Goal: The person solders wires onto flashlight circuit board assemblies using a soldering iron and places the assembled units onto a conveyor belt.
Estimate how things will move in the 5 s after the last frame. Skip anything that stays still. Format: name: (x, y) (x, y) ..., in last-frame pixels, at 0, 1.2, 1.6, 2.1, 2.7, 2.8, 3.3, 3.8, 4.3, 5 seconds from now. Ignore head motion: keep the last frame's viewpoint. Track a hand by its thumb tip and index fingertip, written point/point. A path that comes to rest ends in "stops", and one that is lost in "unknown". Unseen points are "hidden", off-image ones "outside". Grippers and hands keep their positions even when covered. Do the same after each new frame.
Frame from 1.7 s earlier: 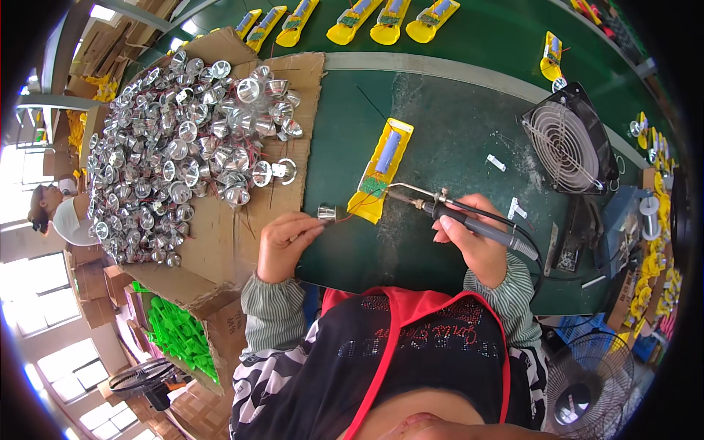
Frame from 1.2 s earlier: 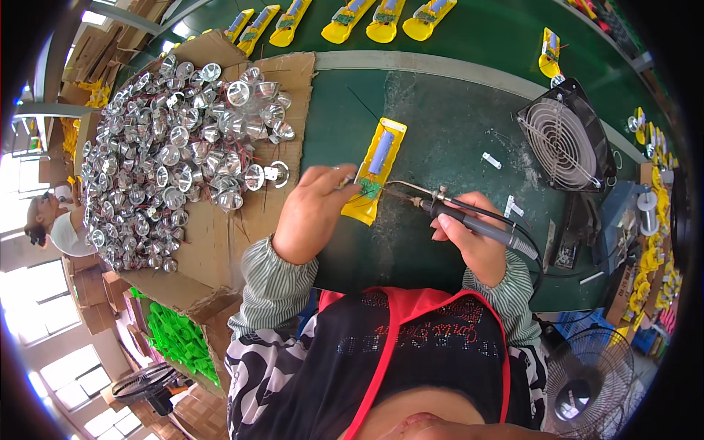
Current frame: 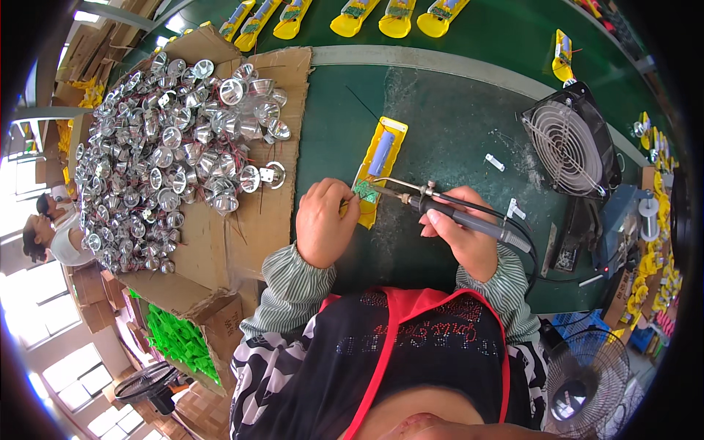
soldering iron with gray handle: (458, 216) (523, 212) (519, 213) (499, 231) (481, 241) (477, 240) (460, 234) (458, 233) (472, 237) (460, 236)
yellow flashlight body with circuit board: (442, 14) (461, 8) (418, 126) (395, 178) stops
left hand: (351, 200)/(344, 198) (455, 32)/(458, 8) (404, 171)/(416, 135) (243, 167)/(245, 157) (329, 186)/(329, 176) (351, 197)/(346, 190) (366, 206)/(360, 203) stops
right hand: (432, 217)/(433, 206) (509, 207)/(511, 202) (507, 213)/(512, 203) (483, 230)/(487, 219) (464, 242)/(467, 231) (459, 241)/(462, 229) (440, 234)/(442, 223) (439, 233)/(441, 222) (453, 236)/(454, 225) (440, 235)/(442, 224)

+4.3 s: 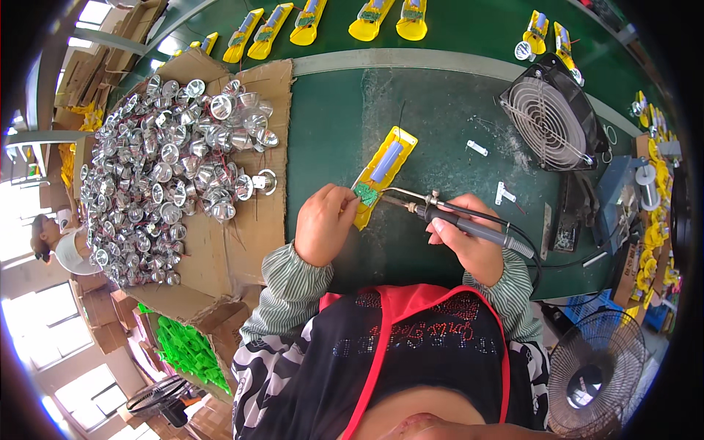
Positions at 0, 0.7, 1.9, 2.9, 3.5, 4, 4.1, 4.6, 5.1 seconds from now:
soldering iron with gray handle: (460, 223) (448, 223) (458, 225) hidden (454, 222) (442, 216) (443, 215) (463, 220) (503, 218)
yellow flashlight body with circuit board: (382, 174) (382, 174) (382, 174) (382, 174) (382, 174) (382, 174) (382, 174) (382, 174) (397, 139)
left hand: (354, 203)/(349, 202) (353, 204)/(350, 201) (353, 207)/(351, 203) (319, 208)/(313, 202) (338, 204)/(334, 202) (350, 204)/(346, 200) (350, 203)/(346, 200) (350, 205)/(346, 201) (377, 177)/(367, 152)

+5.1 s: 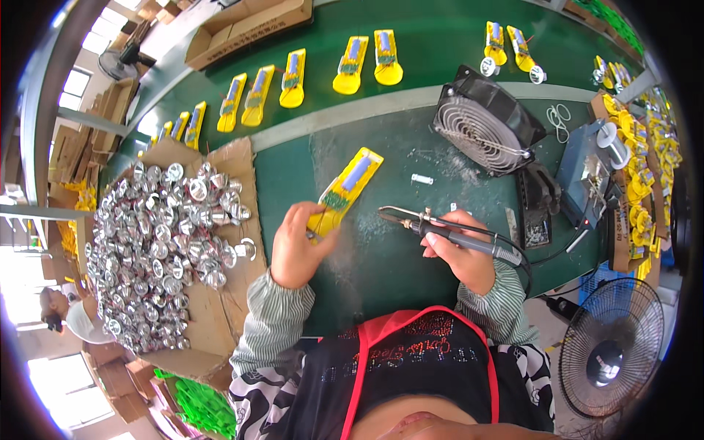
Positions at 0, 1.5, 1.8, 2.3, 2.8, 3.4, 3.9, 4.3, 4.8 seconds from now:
soldering iron with gray handle: (455, 238) (469, 238) (467, 234) (456, 240) (487, 255) (478, 236) (480, 228) (444, 228) (436, 242)
yellow flashlight body with circuit board: (345, 192) (489, 46) stops
pair of yellow flashlight bodies: (368, 60) (349, 49) (378, 23) (641, 123) (642, 157) hidden hidden hidden hidden
yellow flashlight body with circuit board: (294, 78) (294, 78) (294, 78) (294, 78) (294, 78) (294, 78) (319, 115) (328, 219) (328, 219)
left hand: (334, 230)/(321, 210) (355, 72)/(344, 38) (374, 44)/(368, 7) (635, 142)/(647, 121) (633, 183)/(637, 162) (322, 80)/(303, 63) (330, 150)/(319, 122) (296, 259)/(283, 245) (264, 244)/(258, 240)
right hand: (433, 239)/(432, 227) (442, 231)/(442, 227) (444, 232)/(442, 230) (433, 238)/(437, 238) (461, 237)/(463, 235) (456, 234)/(459, 225) (456, 224)/(459, 216) (426, 228)/(430, 218) (416, 245)/(419, 234)

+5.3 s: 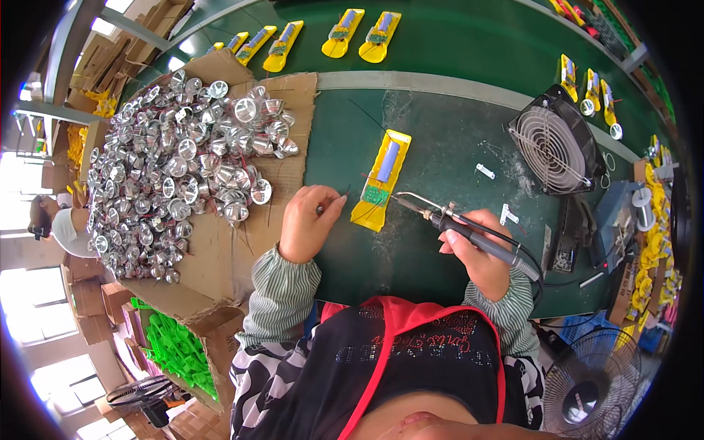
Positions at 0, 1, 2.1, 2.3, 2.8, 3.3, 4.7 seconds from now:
soldering iron with gray handle: (468, 233) (453, 221) (462, 225) (460, 225) (453, 222) (466, 222) (519, 217)
yellow flashlight body with circuit board: (380, 36) (380, 36) (380, 36) (380, 36) (380, 36) (380, 36) (422, 33)
left hand: (340, 203)/(336, 203) (360, 213)/(354, 210) (361, 210)/(358, 206) (362, 212)/(360, 208) (364, 212)/(358, 211) (365, 211)/(358, 212) (423, 65)/(424, 39)
right hand: (452, 234)/(456, 224) (430, 219)/(432, 209) (442, 225)/(443, 216) (439, 224)/(441, 214) (432, 223)/(433, 214) (446, 223)/(447, 214) (505, 210)/(508, 205)

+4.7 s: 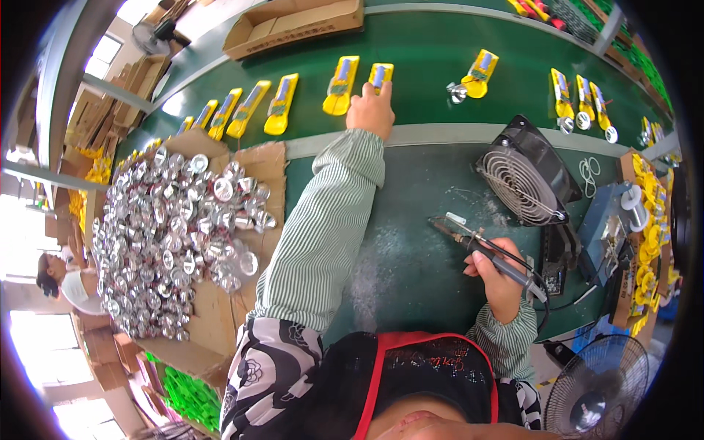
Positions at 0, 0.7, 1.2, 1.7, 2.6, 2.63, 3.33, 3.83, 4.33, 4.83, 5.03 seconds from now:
soldering iron with gray handle: (493, 260) (462, 276) (457, 283) (426, 283) (423, 276) (425, 276) (422, 282) (415, 280) (438, 281) (480, 265) (485, 263)
yellow flashlight body with circuit board: (378, 84) (357, 239) (357, 239) (357, 239) (357, 239) (357, 239) (357, 239) (357, 239) (352, 241) (431, 153) (487, 93)
silver reflector cup with wires: hidden (230, 261) (231, 260) hidden hidden hidden hidden hidden hidden hidden (475, 119)
left hand: (386, 114)/(384, 87) (242, 262)/(237, 261) (243, 265)/(241, 262) (327, 268)/(324, 265) (331, 271)/(328, 269) (331, 271)/(328, 268) (335, 270)/(331, 266) (338, 269)/(333, 270) (339, 270)/(335, 269) (422, 187)/(411, 153) (443, 112)/(430, 79)
right hand: (477, 255)/(481, 248) (448, 277)/(452, 268) (440, 286)/(444, 275) (407, 285)/(410, 274) (402, 279)/(404, 268) (404, 280)/(407, 269) (400, 282)/(403, 273) (396, 281)/(399, 272) (419, 283)/(421, 272) (463, 263)/(466, 255) (469, 259)/(473, 253)

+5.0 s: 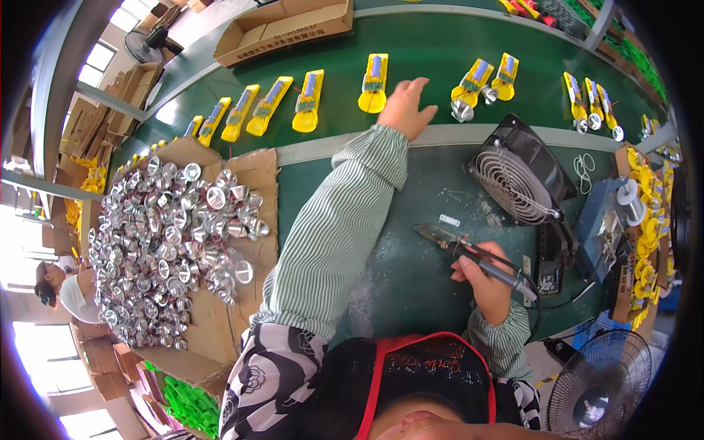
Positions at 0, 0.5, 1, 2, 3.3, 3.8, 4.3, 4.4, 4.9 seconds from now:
soldering iron with gray handle: (480, 262) (483, 262) (465, 276) (421, 290) (429, 289) (431, 291) (414, 283) stops
yellow flashlight body with circuit board: (374, 82) (378, 123) (349, 249) stops
silver reflector cup with wires: (243, 272) (243, 272) (242, 264) hidden (318, 296) hidden hidden hidden hidden
left hand: (433, 112)/(418, 80) (380, 167)/(378, 130) (272, 270)/(267, 269) (331, 279)/(327, 277) (289, 299)/(291, 286) (328, 314)/(329, 306) (328, 277)/(324, 275) stops
right hand: (463, 259)/(467, 253) (466, 258)/(471, 250) (448, 275)/(453, 265) (402, 295)/(404, 283) (410, 292)/(411, 282) (410, 293)/(412, 282) (393, 286)/(395, 275) stops

